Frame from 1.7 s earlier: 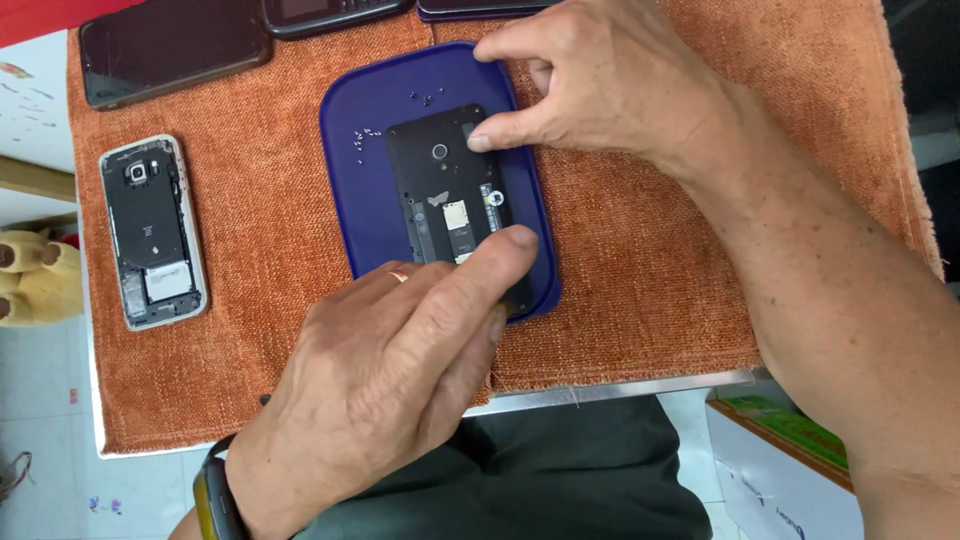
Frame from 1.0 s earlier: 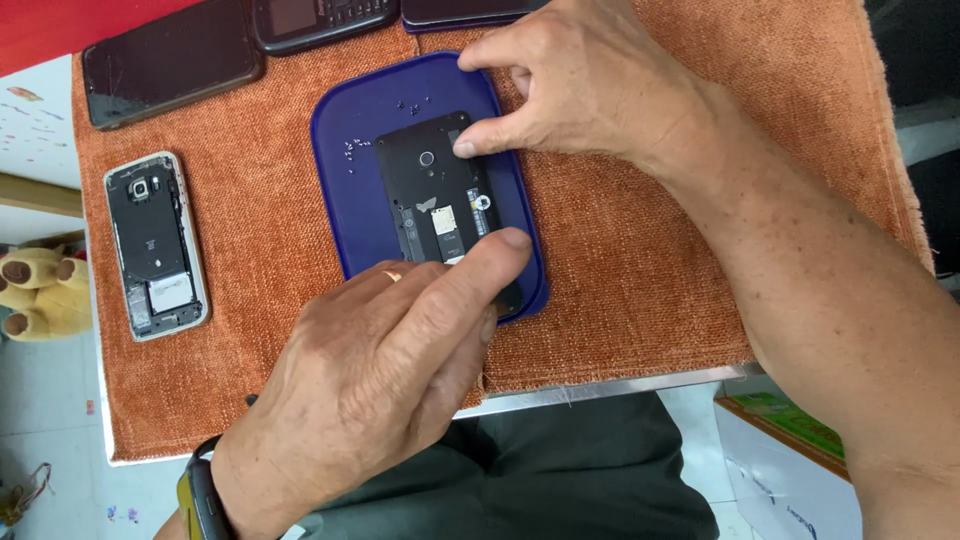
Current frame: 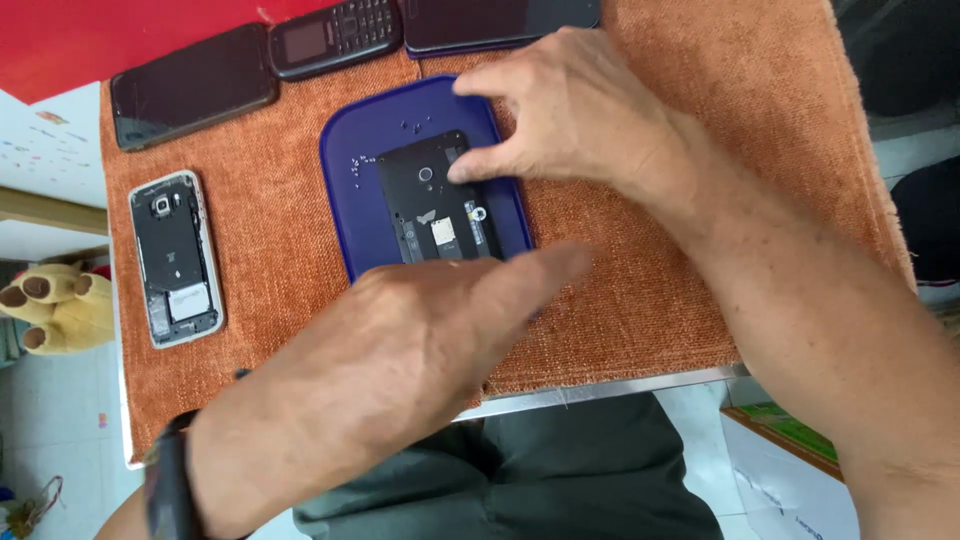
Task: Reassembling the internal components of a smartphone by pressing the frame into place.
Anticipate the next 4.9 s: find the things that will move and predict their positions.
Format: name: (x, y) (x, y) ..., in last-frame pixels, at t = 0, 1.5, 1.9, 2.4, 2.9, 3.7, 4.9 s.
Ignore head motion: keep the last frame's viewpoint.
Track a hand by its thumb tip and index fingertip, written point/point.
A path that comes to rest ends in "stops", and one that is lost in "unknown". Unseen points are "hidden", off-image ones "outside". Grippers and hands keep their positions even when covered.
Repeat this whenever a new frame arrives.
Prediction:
left hand: (487, 329)/(575, 262) (474, 354)/(549, 315) (481, 350)/(564, 278) (493, 321)/(574, 273) (464, 317)/(557, 275) (482, 299)/(542, 284) (483, 368)/(588, 300)
right hand: (456, 172)/(456, 86) (462, 193)/(460, 134) (463, 199)/(459, 124) (462, 193)/(462, 128) (462, 194)/(458, 129) (452, 190)/(454, 124) (453, 192)/(455, 123)

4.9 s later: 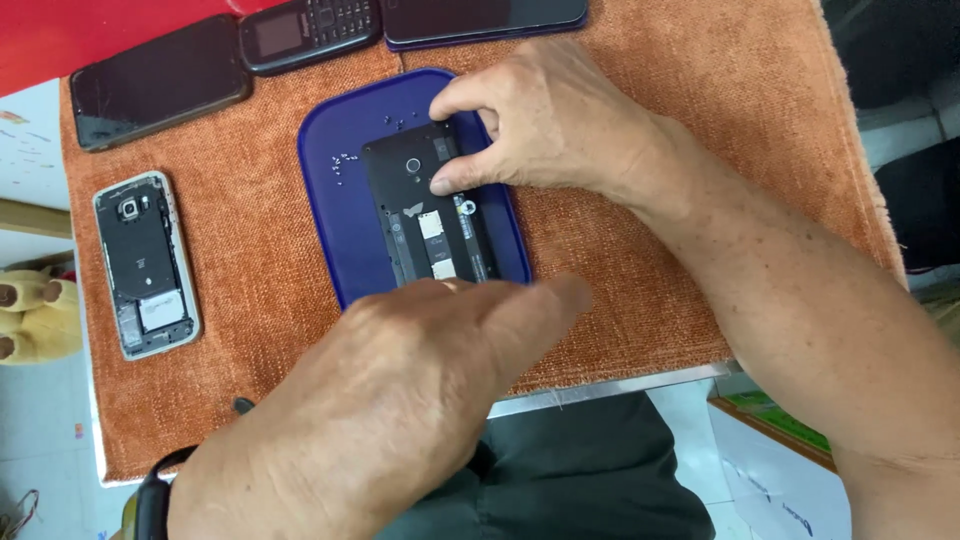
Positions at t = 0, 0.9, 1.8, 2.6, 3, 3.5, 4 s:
left hand: (473, 373)/(581, 300) (468, 310)/(548, 283) (522, 301)/(539, 257) (498, 343)/(562, 272) (483, 314)/(534, 258) (491, 333)/(545, 267) (497, 333)/(551, 254)

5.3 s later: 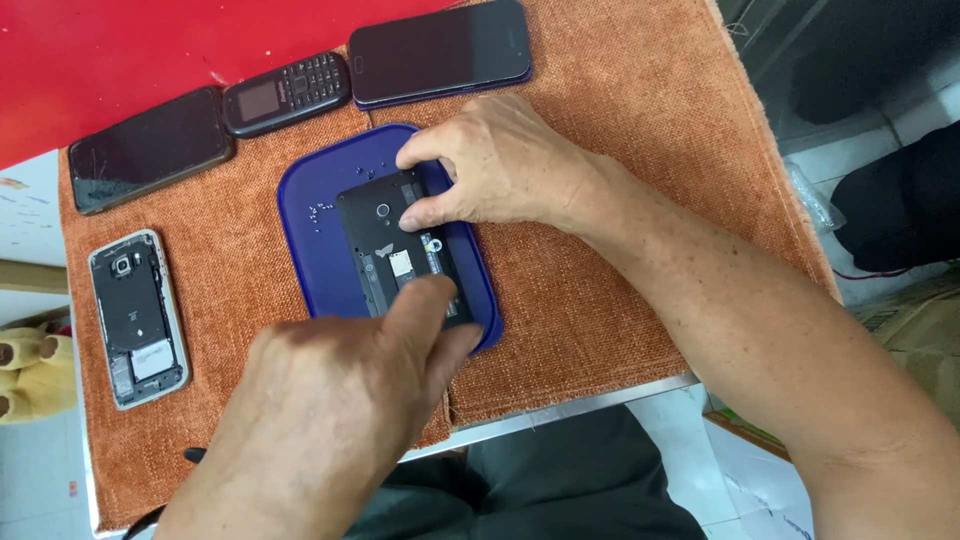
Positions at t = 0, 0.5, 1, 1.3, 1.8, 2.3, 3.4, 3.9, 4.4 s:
black smartphone with exposed inner frame and SIM slots: (401, 261) (396, 262) (393, 260) (394, 262) (401, 261) (400, 261) (404, 284) (387, 285) (399, 268)
left hand: (472, 332)/(419, 334) (465, 315)/(423, 337) (419, 343)/(467, 322) (410, 350)/(474, 312) (459, 339)/(470, 314) (463, 318)/(476, 278) (458, 335)/(447, 273) (459, 334)/(440, 298) (447, 369)/(440, 336)

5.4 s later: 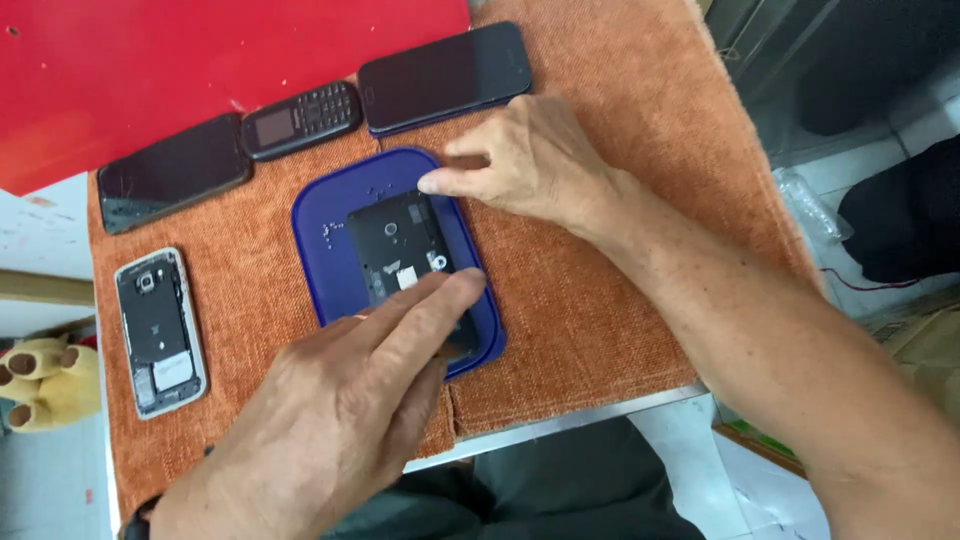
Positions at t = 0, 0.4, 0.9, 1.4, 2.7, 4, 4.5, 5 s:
black smartphone with exposed inner frame and SIM slots: (408, 278) (408, 278) (414, 278) (410, 280) (407, 281) (322, 296) (319, 313) (338, 294)
left hand: (440, 362)/(470, 280) (441, 355)/(453, 293) (462, 358)/(433, 290) (467, 348)/(402, 371) (442, 369)/(459, 298) (415, 367)/(475, 273) (397, 369)/(430, 312) (390, 390)/(446, 312)
right hand: (423, 180)/(502, 180) (435, 197)/(441, 150) (439, 189)/(444, 160) stops

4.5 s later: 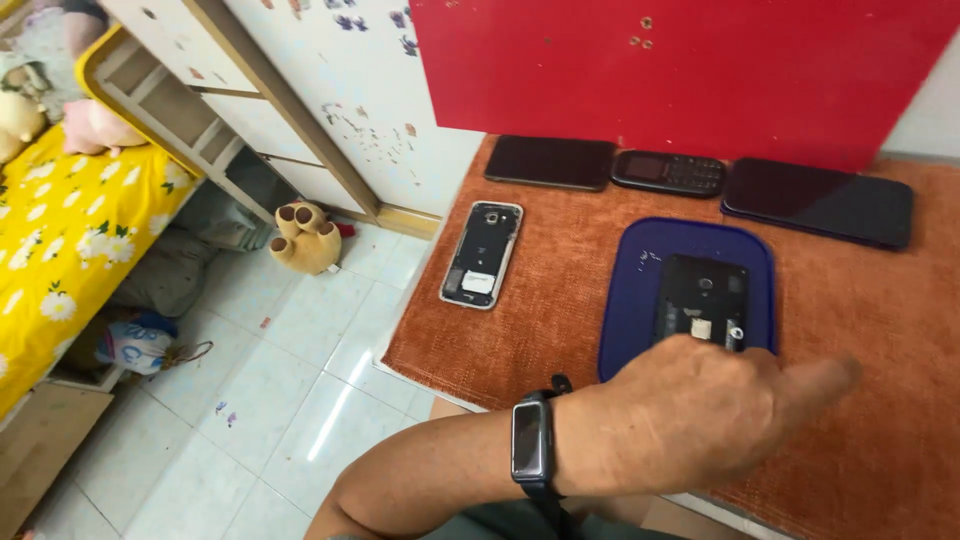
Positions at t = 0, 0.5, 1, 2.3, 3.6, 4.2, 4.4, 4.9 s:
black smartphone with exposed inner frame and SIM slots: (701, 327) (726, 323) (775, 331) (767, 336) (745, 339) (764, 342) (768, 340) (770, 336)
left hand: (743, 403)/(818, 381) (729, 414)/(820, 390) (773, 411)/(811, 395) (762, 433)/(816, 390) (745, 419)/(719, 396) (757, 418)/(799, 311) (756, 425)/(819, 345) (780, 400)/(825, 390)

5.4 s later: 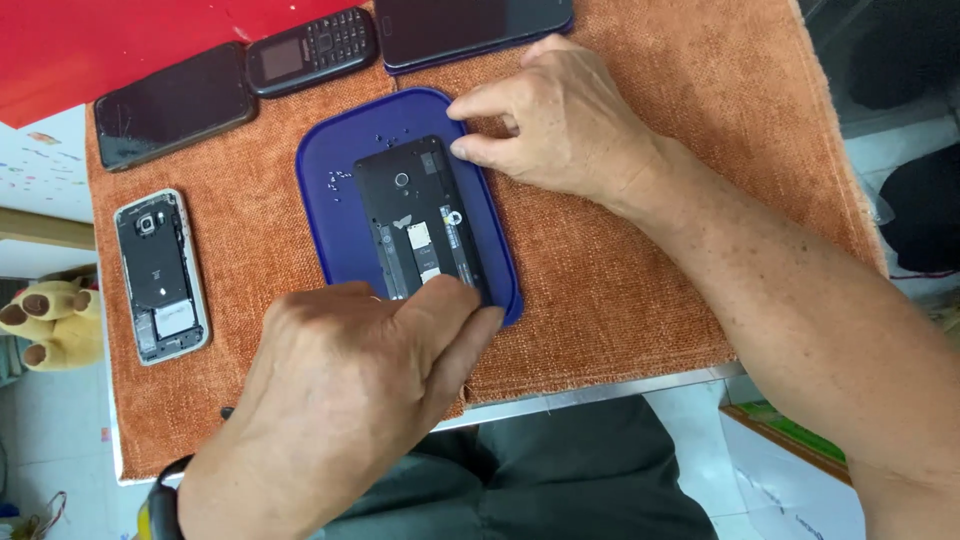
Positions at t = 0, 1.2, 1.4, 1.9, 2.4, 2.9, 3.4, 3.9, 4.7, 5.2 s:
left hand: (494, 317)/(443, 334) (482, 322)/(500, 255) (473, 328)/(507, 263) (471, 320)/(472, 325) (449, 349)/(485, 325) (457, 363)/(534, 339) (462, 372)/(538, 307) (452, 345)/(473, 327) (497, 300)/(474, 307) (474, 318)/(494, 224)

